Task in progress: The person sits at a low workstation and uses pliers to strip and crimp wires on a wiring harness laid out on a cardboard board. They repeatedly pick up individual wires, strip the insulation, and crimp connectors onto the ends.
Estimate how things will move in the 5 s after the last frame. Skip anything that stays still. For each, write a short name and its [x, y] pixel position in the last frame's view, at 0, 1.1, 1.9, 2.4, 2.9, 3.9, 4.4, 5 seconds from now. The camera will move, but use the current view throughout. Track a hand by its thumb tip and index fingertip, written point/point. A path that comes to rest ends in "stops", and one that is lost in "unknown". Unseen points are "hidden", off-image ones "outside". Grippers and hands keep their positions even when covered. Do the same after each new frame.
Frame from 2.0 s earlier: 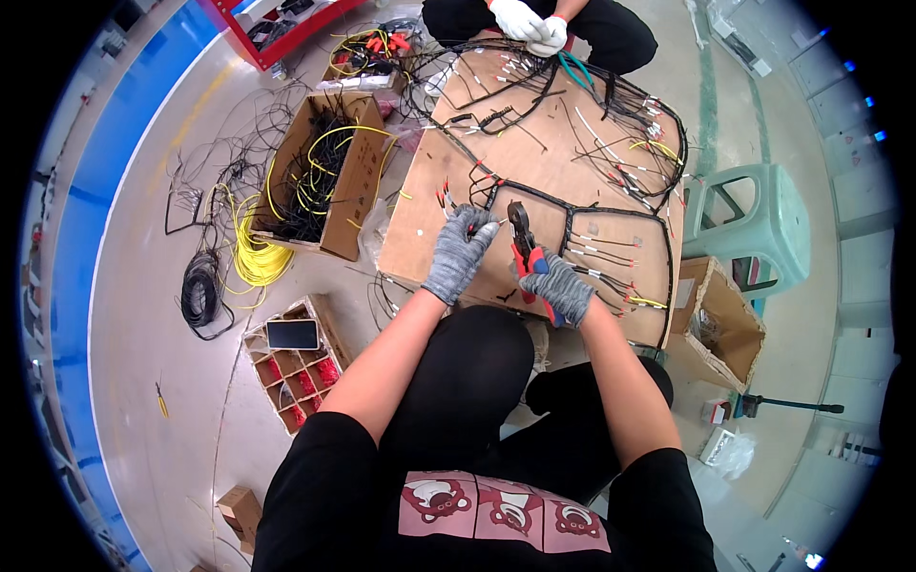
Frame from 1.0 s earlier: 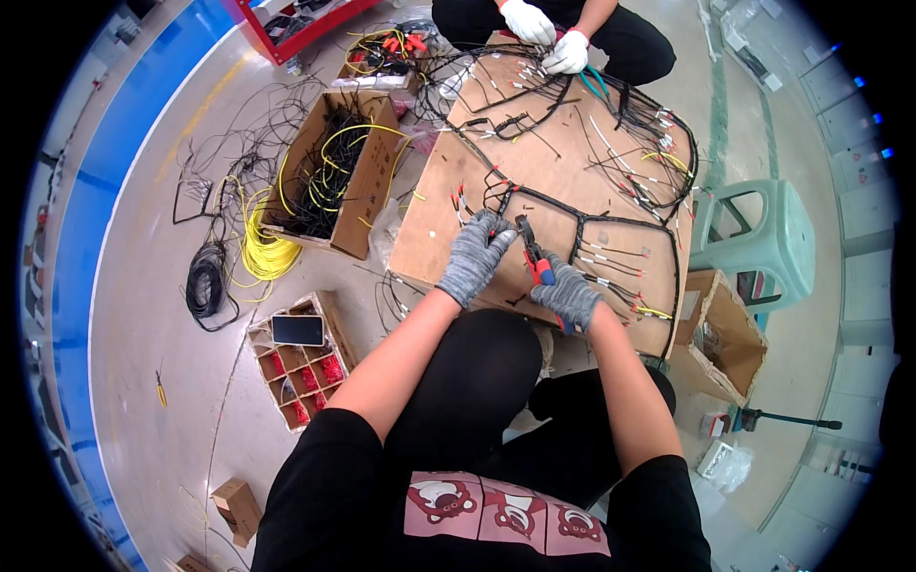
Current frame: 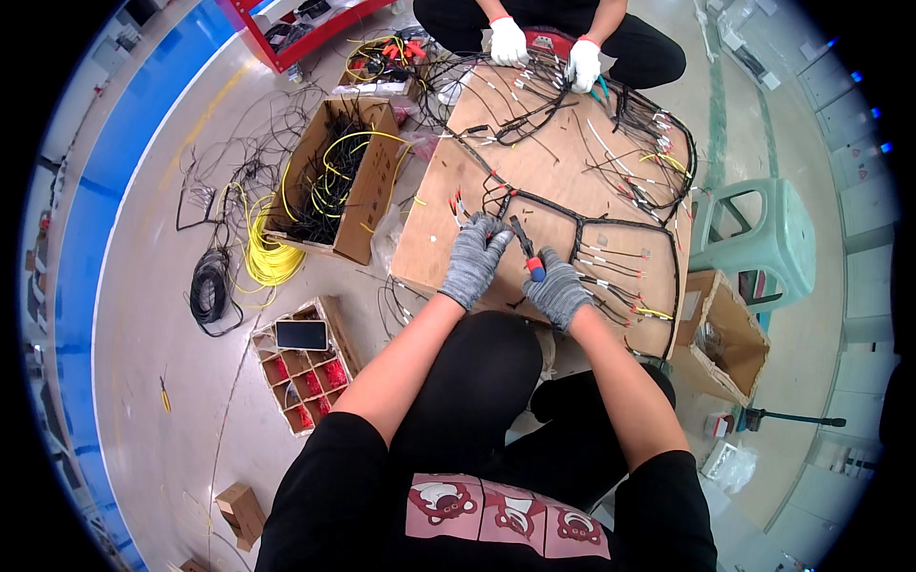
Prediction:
red and blue crimping pliers: [531, 260] [534, 266] [541, 265] [537, 266] [537, 268] [529, 263] [630, 310] [371, 383]
left hand: [508, 234]/[501, 232] [506, 241]/[501, 237] [508, 237]/[501, 235] [509, 240]/[501, 238] [512, 240]/[502, 239] [505, 234]/[498, 231] [422, 305]/[420, 287] [356, 419]/[365, 408]
right hand: [528, 278]/[540, 261] [529, 292]/[534, 262] [533, 294]/[540, 259] [534, 293]/[542, 260] [536, 294]/[543, 261] [527, 277]/[533, 250] [629, 338]/[635, 261] [408, 427]/[406, 368]

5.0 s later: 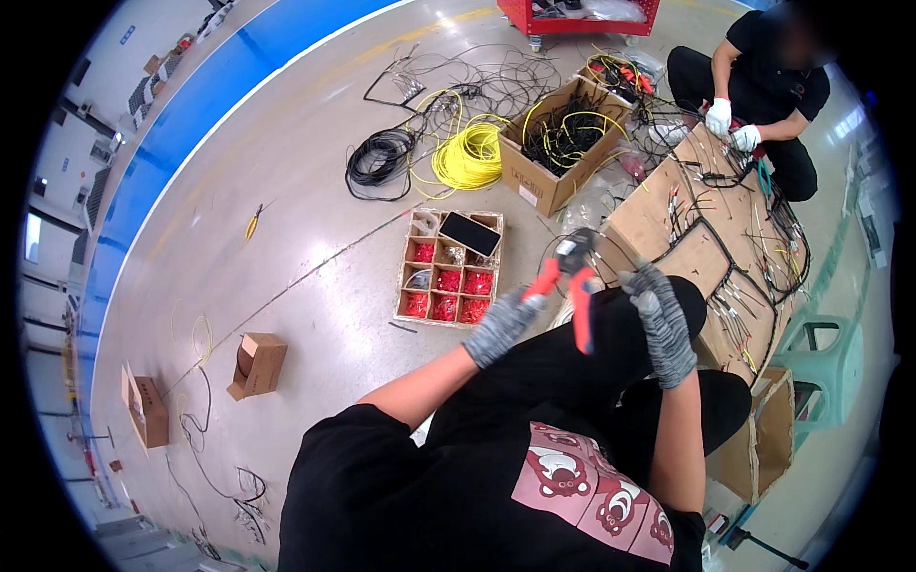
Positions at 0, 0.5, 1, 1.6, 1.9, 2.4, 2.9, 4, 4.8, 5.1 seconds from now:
red and blue crimping pliers: [570, 277] [590, 265] [672, 511] [578, 485] [589, 496] hidden hidden hidden hidden hidden
black wiring harness with labelled leads: [731, 267] [731, 267] [731, 267] [731, 267] [731, 267] [731, 267] [732, 265] [705, 273] stops
left hand: [543, 298]/[538, 301] [551, 283]/[546, 267] [689, 377]/[705, 361] [670, 329]/[680, 320] [664, 332]/[673, 322] [651, 319]/[661, 305] [657, 307]/[666, 288] [694, 298]/[718, 281] [687, 295]/[712, 284] [687, 294]/[712, 283]
right hand: [642, 294]/[640, 263] [612, 342]/[634, 301] [659, 521]/[653, 518] [592, 494]/[591, 492] [606, 494]/[606, 492] [716, 462]/[711, 459] [782, 362]/[782, 356] [716, 291]/[717, 297] [714, 291]/[719, 290] [704, 296]/[711, 302]

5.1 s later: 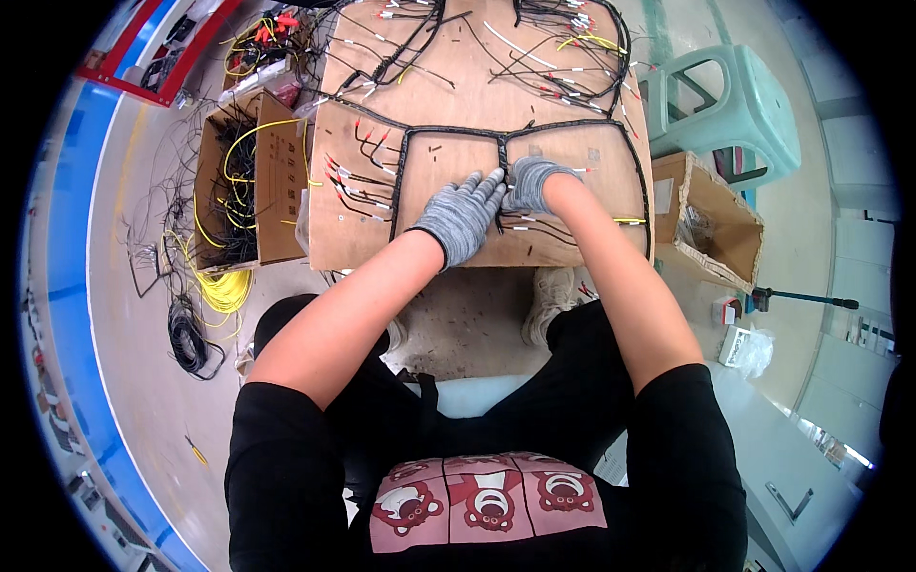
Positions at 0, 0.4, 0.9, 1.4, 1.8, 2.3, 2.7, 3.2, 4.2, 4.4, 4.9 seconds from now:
left hand: [478, 227]/[500, 183] [472, 219]/[500, 183] [479, 225]/[503, 186] [485, 250]/[508, 203] [477, 247]/[507, 203] [477, 247]/[506, 200] [487, 264]/[504, 213] [494, 274]/[508, 214] [399, 164]/[381, 161] [367, 163]/[351, 164] [347, 156]/[332, 151]
right hand: [505, 201]/[523, 190] [532, 197]/[541, 192] [590, 171]/[594, 158] [546, 201]/[546, 195] [543, 207]/[553, 202] [582, 210]/[584, 206] [515, 223]/[529, 215] [578, 226]/[584, 228] [434, 179]/[408, 143] stops

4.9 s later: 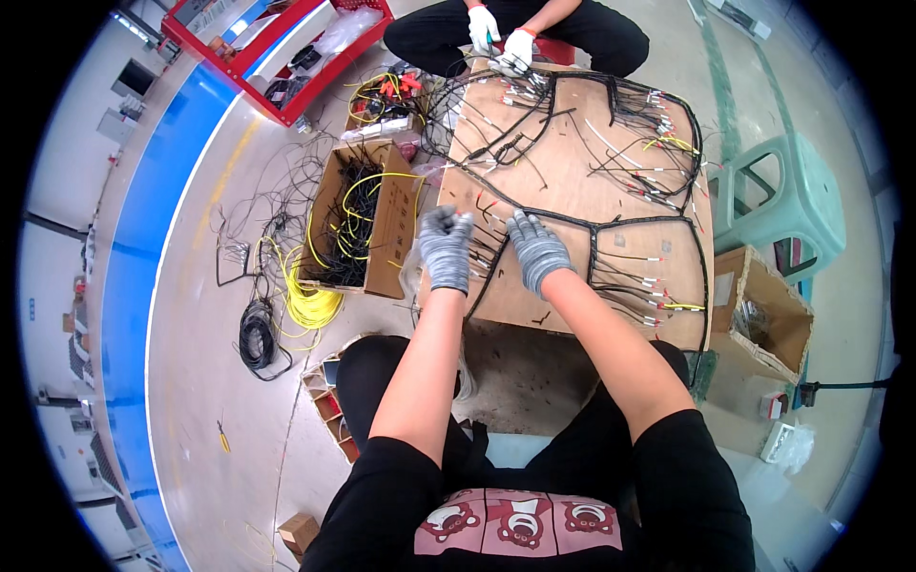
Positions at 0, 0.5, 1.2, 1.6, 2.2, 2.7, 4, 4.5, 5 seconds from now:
left hand: [466, 217]/[453, 210] [458, 206]/[438, 197] [495, 223]/[482, 208] [497, 214]/[492, 210] [463, 186]/[461, 186] [480, 225]/[469, 216] [438, 234]/[438, 224] [458, 232]/[460, 230] [467, 230]/[460, 227]

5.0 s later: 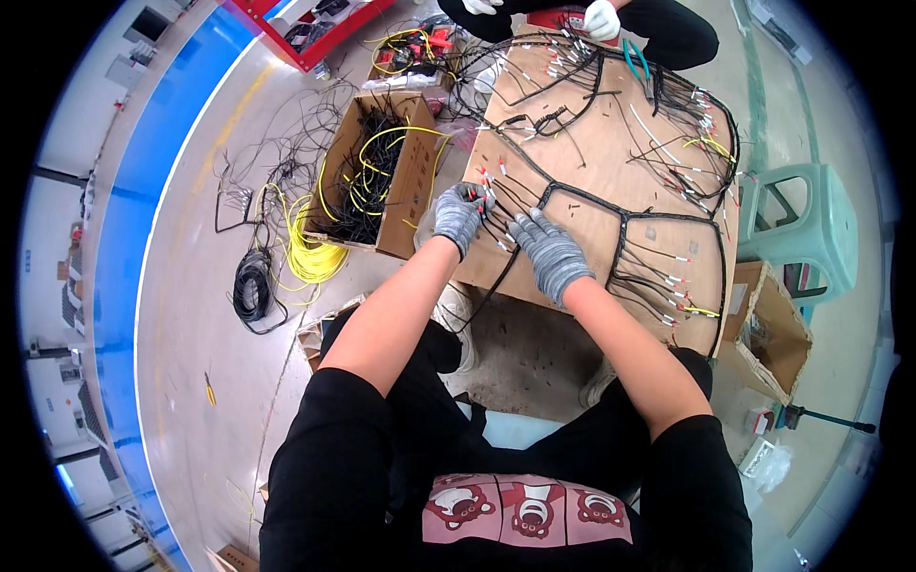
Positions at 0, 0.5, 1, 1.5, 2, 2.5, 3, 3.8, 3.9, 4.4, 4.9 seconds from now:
left hand: [495, 197]/[488, 193] [487, 194]/[479, 188] [490, 211]/[481, 204] [470, 207]/[464, 194] [516, 239]/[504, 240] [516, 246]/[506, 239] [515, 236]/[506, 234] [485, 210]/[478, 209] [484, 207]/[476, 206] [450, 230]/[446, 226] [450, 291]/[454, 283]
right hand: [543, 254]/[516, 224] [542, 254]/[516, 225] [541, 253]/[518, 225] [541, 252]/[517, 223] [544, 264]/[523, 230] [544, 272]/[524, 234] [551, 268]/[524, 231] [549, 264]/[521, 231] [550, 264]/[523, 231] [548, 260]/[523, 228] [675, 399]/[681, 377]

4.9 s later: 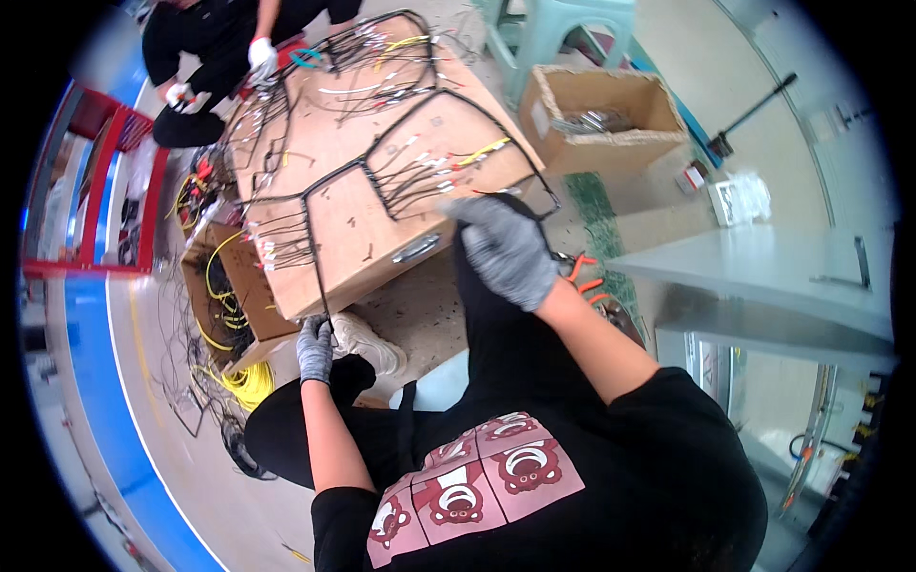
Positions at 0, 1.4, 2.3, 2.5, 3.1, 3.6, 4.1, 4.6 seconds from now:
black wiring harness with labelled leads: [365, 166] [356, 170] [371, 159] [368, 157] [352, 176] [339, 188] [327, 187] [334, 182]
small thin metal tool: hidden hidden [633, 283] [608, 229] [340, 318] [298, 329] [288, 335] [281, 329]
left hand: [324, 325]/[324, 318] [318, 330]/[317, 326] [325, 342]/[324, 330] [343, 348]/[341, 331] [333, 344]/[328, 340] [296, 350]/[288, 345] [267, 349]/[259, 344] [292, 353]/[286, 348]
right hand: [466, 232]/[444, 214] [566, 326]/[566, 326] [626, 262]/[624, 259] [612, 198]/[604, 186] [343, 328]/[334, 318] [308, 333]/[309, 334] [298, 334]/[300, 331] [294, 328]/[279, 324]

